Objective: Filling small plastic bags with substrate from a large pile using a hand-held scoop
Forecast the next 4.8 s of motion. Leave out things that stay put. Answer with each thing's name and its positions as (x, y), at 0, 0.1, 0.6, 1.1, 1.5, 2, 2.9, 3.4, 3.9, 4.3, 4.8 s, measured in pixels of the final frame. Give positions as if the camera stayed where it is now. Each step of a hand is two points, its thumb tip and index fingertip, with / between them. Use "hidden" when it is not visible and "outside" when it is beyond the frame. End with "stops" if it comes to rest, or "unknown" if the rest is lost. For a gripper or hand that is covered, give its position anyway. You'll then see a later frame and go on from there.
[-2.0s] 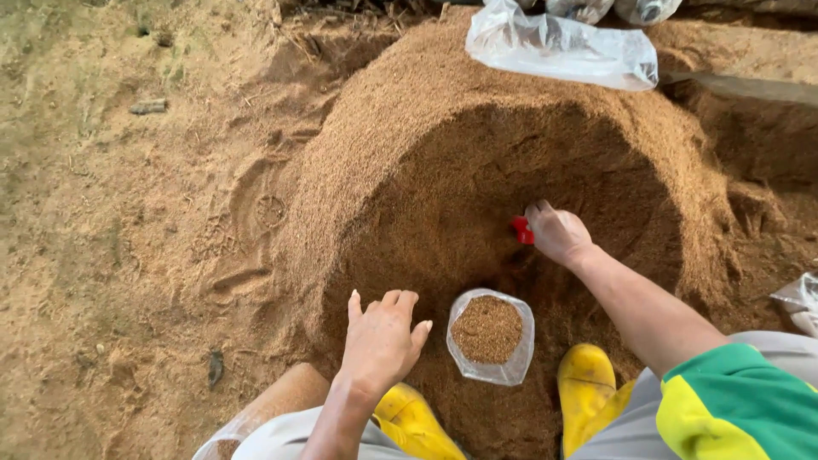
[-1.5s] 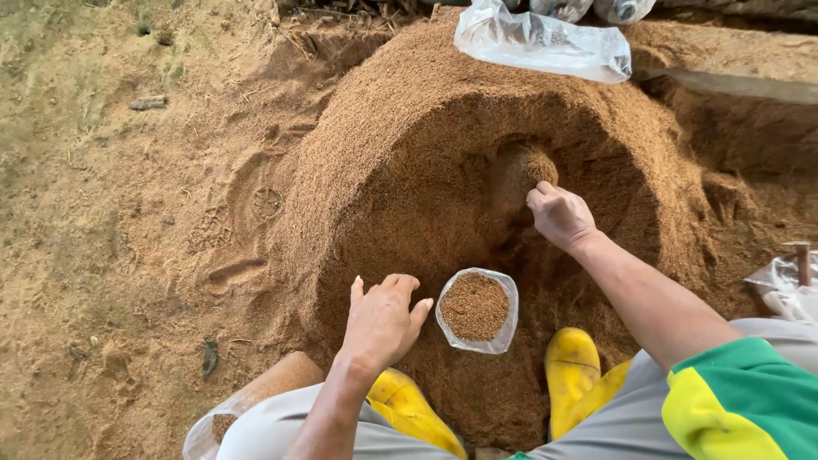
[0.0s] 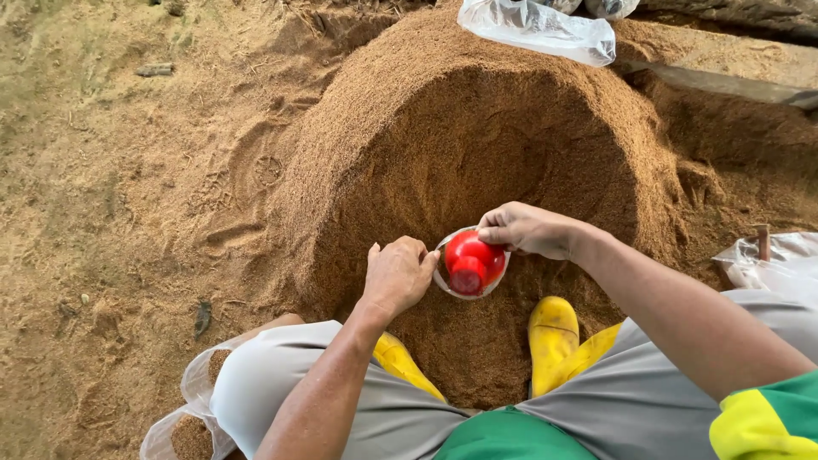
red plastic scoop: (472, 261) (474, 257) (512, 166) (485, 231) (448, 191) (450, 163) (478, 288) (530, 201) (571, 233) stops
left hand: (432, 256)/(424, 272) (433, 254)/(424, 272) (423, 270)/(418, 280) (425, 286)/(426, 285) (433, 285)/(427, 283) (439, 271)/(426, 273) (434, 262)/(425, 274) (450, 276)/(435, 290) (441, 282)/(437, 294) (435, 276)/(429, 287) (435, 274)/(425, 287)
right hand: (482, 235)/(478, 247) (483, 229)/(491, 240) (535, 164)/(530, 163) (494, 234)/(485, 235) (462, 201)/(465, 198) (477, 187)/(484, 190) (498, 281)/(493, 284) (550, 190)/(535, 195) (498, 251)/(510, 259) (501, 266)/(515, 279) (509, 273)/(523, 290)

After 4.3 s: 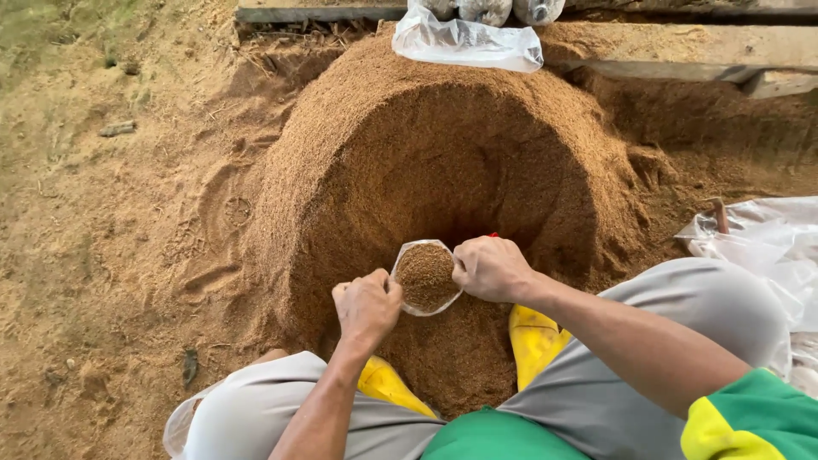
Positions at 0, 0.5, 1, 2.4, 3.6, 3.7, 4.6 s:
left hand: (394, 285)/(390, 296) (393, 283)/(386, 297) (397, 281)/(391, 295) (404, 286)/(391, 301) (393, 281)/(391, 292) (391, 267)/(386, 277) (398, 292)/(391, 305)
right hand: (454, 267)/(471, 277) (461, 273)/(477, 286) (463, 265)/(481, 274) (460, 263)/(483, 271) (458, 269)/(478, 283) (461, 272)/(482, 286) (442, 260)/(461, 263)

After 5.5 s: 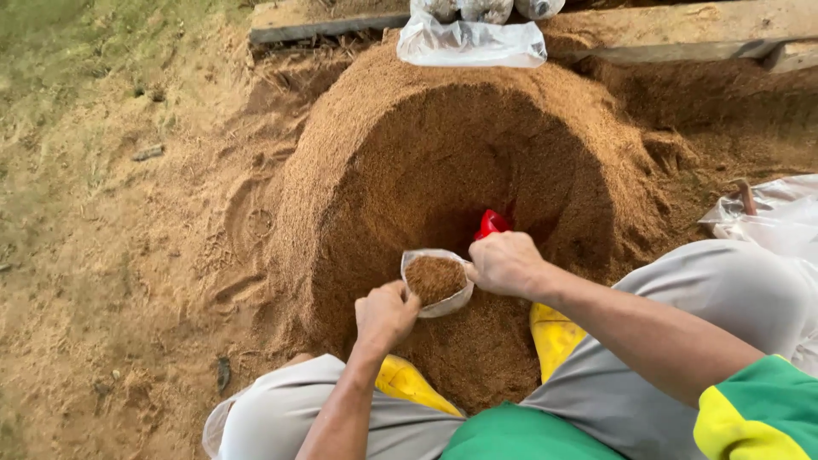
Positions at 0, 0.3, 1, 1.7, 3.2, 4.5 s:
clear plastic bag of substrate: (436, 281) (438, 268) (436, 264) (427, 278) (437, 274) (438, 274)
left hand: (414, 296)/(406, 308) (404, 280)/(399, 294) (398, 272)/(401, 287) (427, 295)/(436, 298) (438, 280)/(427, 297) (443, 285)/(437, 300)
right hand: (464, 266)/(489, 275) (468, 267)/(487, 279) (466, 267)/(484, 276) (445, 284)/(464, 291) (460, 283)/(461, 288) (453, 300)/(459, 306)

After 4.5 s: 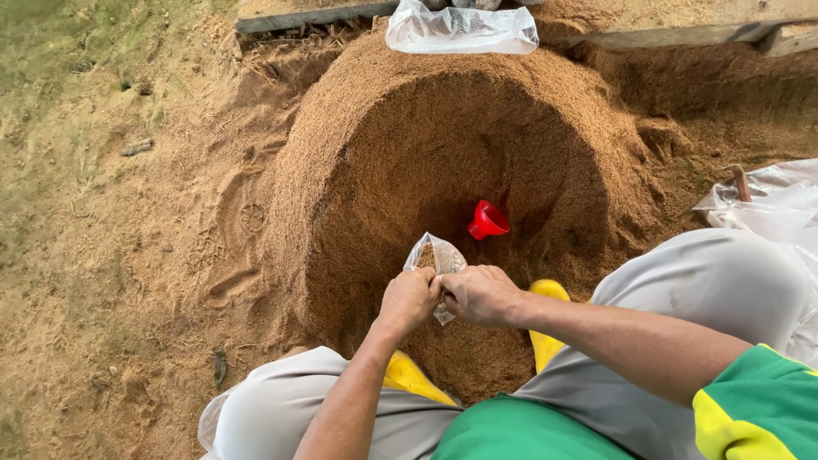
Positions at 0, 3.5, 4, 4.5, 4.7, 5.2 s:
clear plastic bag of substrate: (435, 268) outside outside outside hidden hidden
left hand: (440, 279)/(434, 294) outside outside outside/(223, 458) (187, 376)/(168, 373) (300, 217)/(288, 213)

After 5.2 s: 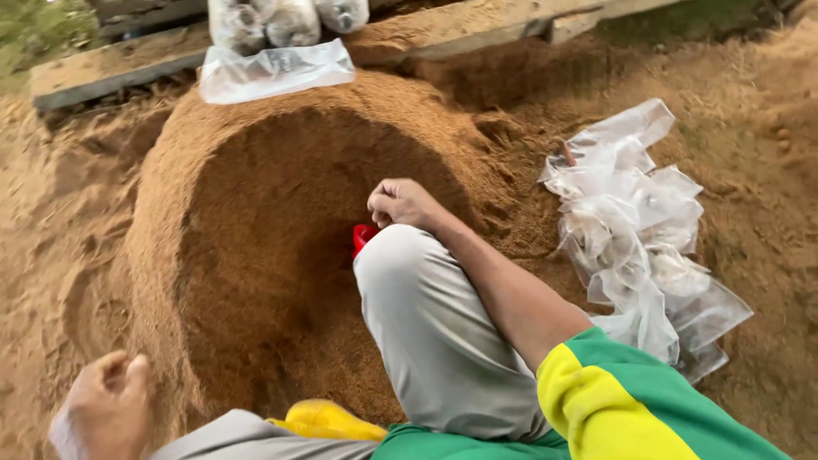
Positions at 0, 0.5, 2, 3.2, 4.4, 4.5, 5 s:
empty clear plastic bag: (633, 319) (633, 319) (602, 300) outside (35, 445) (79, 444) (126, 456)
left hand: (135, 361)/(118, 359) (139, 354)/(127, 356) (160, 357)/(150, 358) (123, 298)/(170, 265) (250, 310)/(233, 301) (245, 314)/(244, 318) (266, 325)/(236, 295)
right hand: (373, 204)/(373, 211) (446, 250)/(439, 255) (549, 292)/(535, 296) (320, 306)/(311, 320) (250, 268)/(265, 270) (242, 271)/(246, 264) (305, 277)/(309, 267)

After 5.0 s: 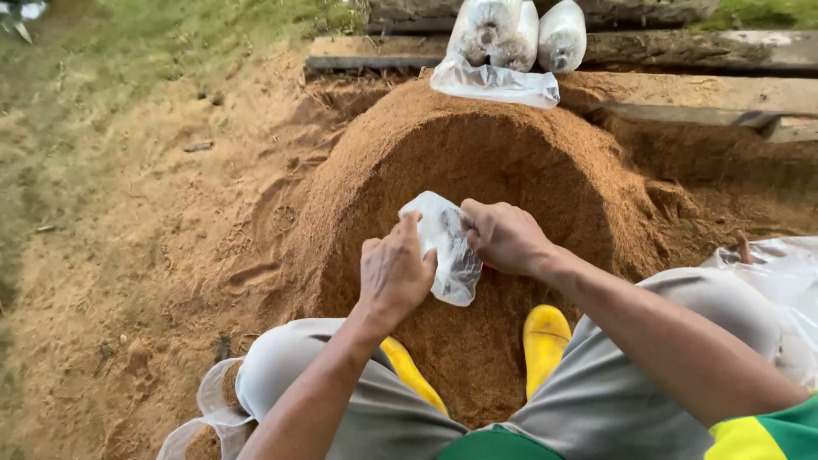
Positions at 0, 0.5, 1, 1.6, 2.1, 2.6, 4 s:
red plastic scoop: (489, 253) (489, 253) (489, 253) (489, 253) (491, 253) (512, 282) (526, 212)
empty clear plastic bag: (444, 248) (443, 224) (451, 257) (444, 273) (414, 237) (421, 216) (429, 235)
left hand: (428, 255)/(418, 224) (414, 258)/(406, 217) (415, 237)/(421, 223) (419, 236)/(420, 245) (384, 218)/(389, 226) (394, 202)/(400, 195) (406, 217)/(409, 225)
right hand: (469, 236)/(473, 231) (493, 215)/(490, 213) (473, 240)/(478, 231) (460, 235)/(460, 225) (497, 263)/(506, 256) (520, 271)/(519, 270) (535, 214)/(539, 217)

